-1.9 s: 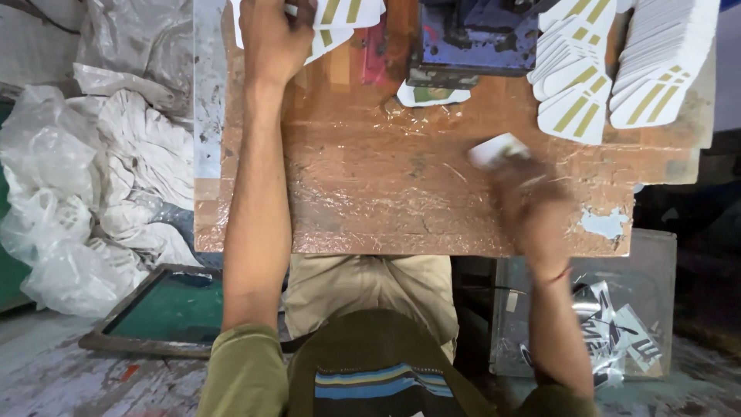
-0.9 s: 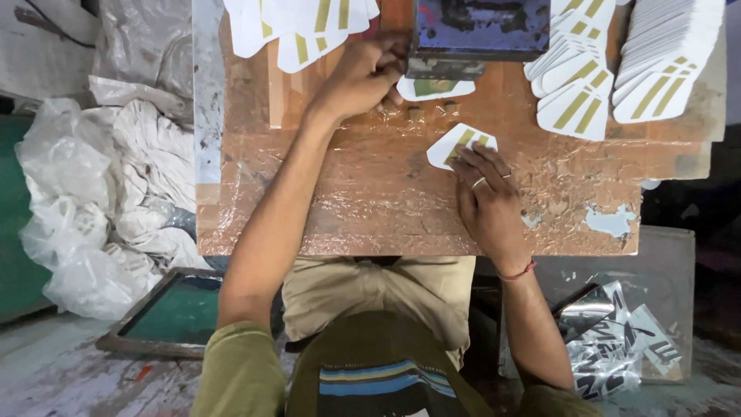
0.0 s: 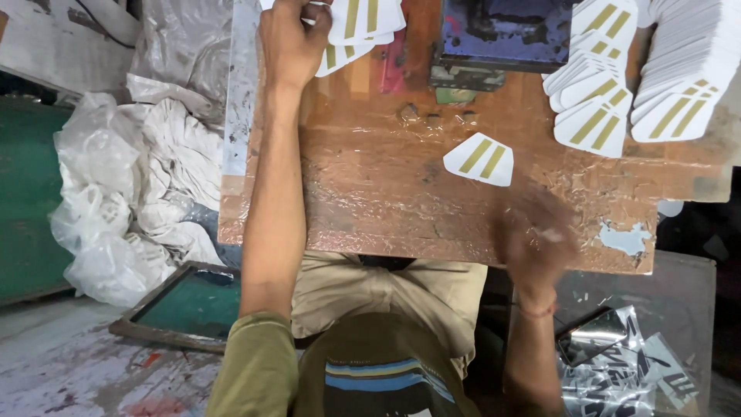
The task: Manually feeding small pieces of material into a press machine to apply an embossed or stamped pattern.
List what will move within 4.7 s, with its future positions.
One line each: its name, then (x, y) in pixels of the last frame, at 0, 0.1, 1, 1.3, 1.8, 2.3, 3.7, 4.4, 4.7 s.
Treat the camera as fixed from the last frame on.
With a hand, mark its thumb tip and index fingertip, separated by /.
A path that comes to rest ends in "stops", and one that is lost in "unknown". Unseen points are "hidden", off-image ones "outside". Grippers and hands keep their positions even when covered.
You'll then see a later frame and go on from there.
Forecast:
left hand: (320, 11)/outside (320, 13)/(322, 0) (491, 221)/(506, 213) (619, 300)/(668, 272) (622, 265)/(626, 262) (620, 264)/(622, 263) (257, 173)/(225, 152) (257, 176)/(229, 158) (258, 172)/(232, 155)
right hand: (526, 212)/(526, 202) (621, 268)/(625, 264) (547, 252)/(561, 248) (549, 247)/(567, 244) (542, 240)/(566, 238) (547, 241)/(564, 240) (584, 167)/(586, 164) (604, 169)/(604, 171) (622, 145)/(621, 149)

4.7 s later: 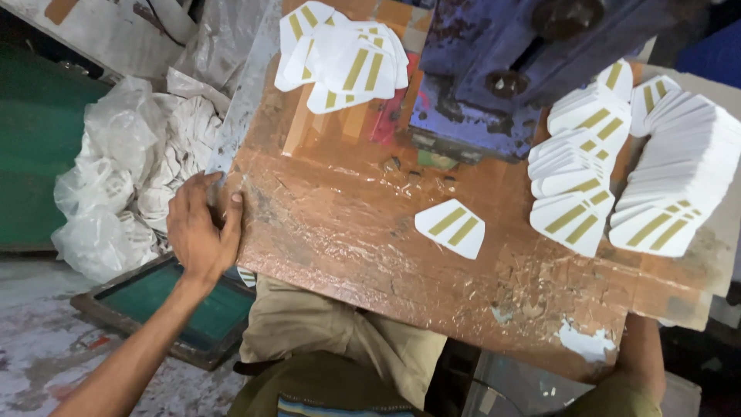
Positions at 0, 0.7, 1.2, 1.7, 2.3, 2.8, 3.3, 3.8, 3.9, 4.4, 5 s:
white gold-striped piece: (450, 228) (450, 228) (464, 172) (417, 165) (416, 163) (416, 166) (416, 166) (416, 166) (416, 166) (353, 74) (343, 52)
white gold-striped piece: (568, 224) (568, 224) (568, 224) (568, 224) (568, 224) (560, 224) (471, 248) (442, 217) (443, 221) (424, 156) (418, 154)
left hand: (236, 196)/(216, 175) (286, 139)/(278, 139) (347, 62)/(342, 59) (353, 80)/(361, 78) (390, 148)/(394, 134) (337, 70)/(333, 70) (338, 68)/(329, 65) (384, 139)/(395, 108) (389, 143)/(394, 128) (330, 66)/(332, 60) (314, 43)/(318, 40)
right hand: (611, 238)/(609, 242) (566, 325)/(563, 323) (403, 237)/(446, 186) (371, 234)/(392, 179) (360, 238)/(387, 184) (520, 236)/(541, 204) (436, 275)/(449, 257) (385, 283)/(409, 240) (375, 296)/(408, 243) (364, 224)/(388, 172) (366, 223)/(383, 172)

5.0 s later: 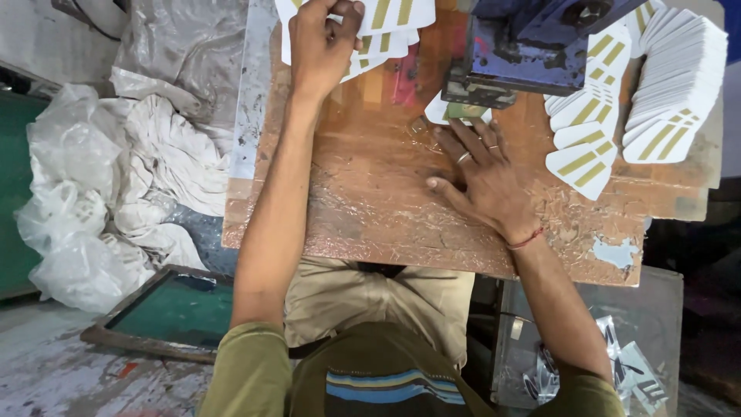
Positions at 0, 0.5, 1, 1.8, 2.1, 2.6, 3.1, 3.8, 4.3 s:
white gold-striped piece: (394, 12) (391, 12) (389, 11) (389, 10) (387, 29) (387, 40) hidden hidden hidden
white gold-striped piece: (459, 110) (459, 112) (458, 112) (464, 117) (464, 117) (464, 117) (464, 117) (429, 49) hidden
white gold-striped piece: (579, 170) (579, 170) (579, 170) (579, 170) (579, 170) (589, 164) (495, 164) (471, 115) (466, 119)
left hand: (357, 6)/(359, 2) (354, 4)/(358, 6) (348, 5)/(354, 5) (350, 1)/(352, 3) (348, 1)/(349, 4) (339, 14)/(338, 12) (405, 63)/(407, 37) (389, 45)/(396, 45) unknown
right hand: (429, 183)/(439, 131) (423, 184)/(433, 134) (424, 180)/(439, 133) (442, 181)/(450, 176) (445, 192)/(447, 184) (576, 179)/(584, 166) (473, 204)/(478, 184) (441, 185)/(452, 132) (485, 205)/(498, 164)

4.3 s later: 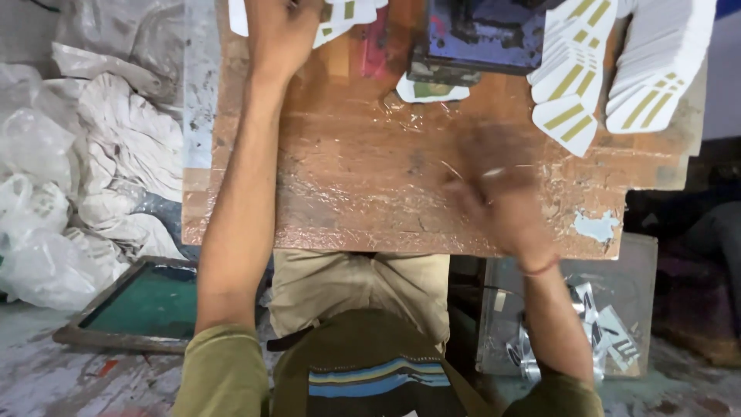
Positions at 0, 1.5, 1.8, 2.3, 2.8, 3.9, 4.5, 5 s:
white gold-striped piece: (433, 89) (391, 7) hidden hidden hidden hidden hidden hidden
white gold-striped piece: (565, 125) (439, 82) (436, 89) (436, 89) (436, 89) (380, 0) hidden hidden
white gold-striped piece: hidden (572, 83) (572, 83) (554, 114) (449, 153) (434, 89) stops
white gold-striped piece: hidden hidden hidden hidden (566, 102) (566, 102) (557, 120) (445, 147)
right hand: (458, 182)/(469, 137) (410, 162)/(417, 103) (411, 177)/(420, 118) (550, 129)/(560, 103) (450, 179)/(454, 170) (408, 192)/(417, 131) (548, 134)/(554, 112) (430, 194)/(435, 160)

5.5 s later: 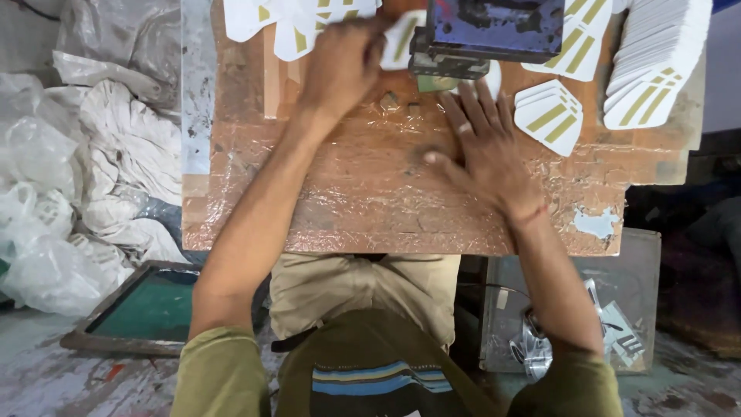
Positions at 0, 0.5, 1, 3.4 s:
white gold-striped piece: (402, 41) (363, 5) hidden hidden
white gold-striped piece: (477, 81) (424, 90) (424, 90) hidden
white gold-striped piece: (552, 125) (552, 125) (547, 123) (423, 90)
left hand: (374, 41)/(393, 28) outside outside/(308, 8) (353, 43)/(356, 31)
right hand: (427, 153)/(441, 94) (404, 187)/(409, 127) (546, 131)/(545, 127) (436, 183)/(437, 166)

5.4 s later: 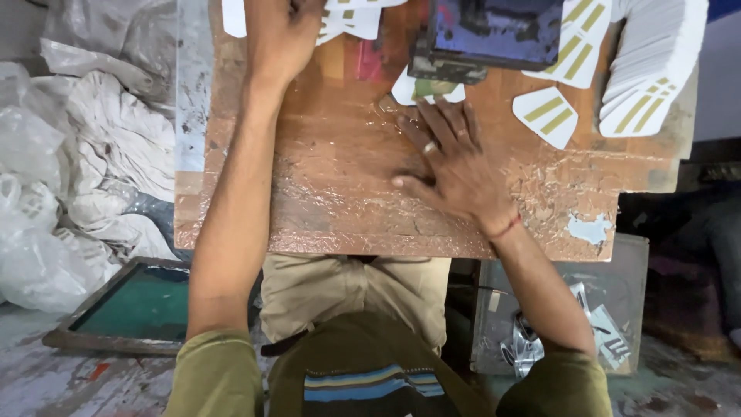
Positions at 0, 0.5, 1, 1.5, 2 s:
white gold-striped piece: (545, 117) (545, 111) (442, 137) (497, 83) (450, 82)
left hand: outside outside (338, 4)/outside (399, 71)/(408, 40) (399, 76)/(407, 53)
right hand: (395, 180)/(404, 115) (542, 124)/(542, 116) (431, 185)/(437, 158) (438, 159)/(460, 99) (403, 172)/(411, 111)

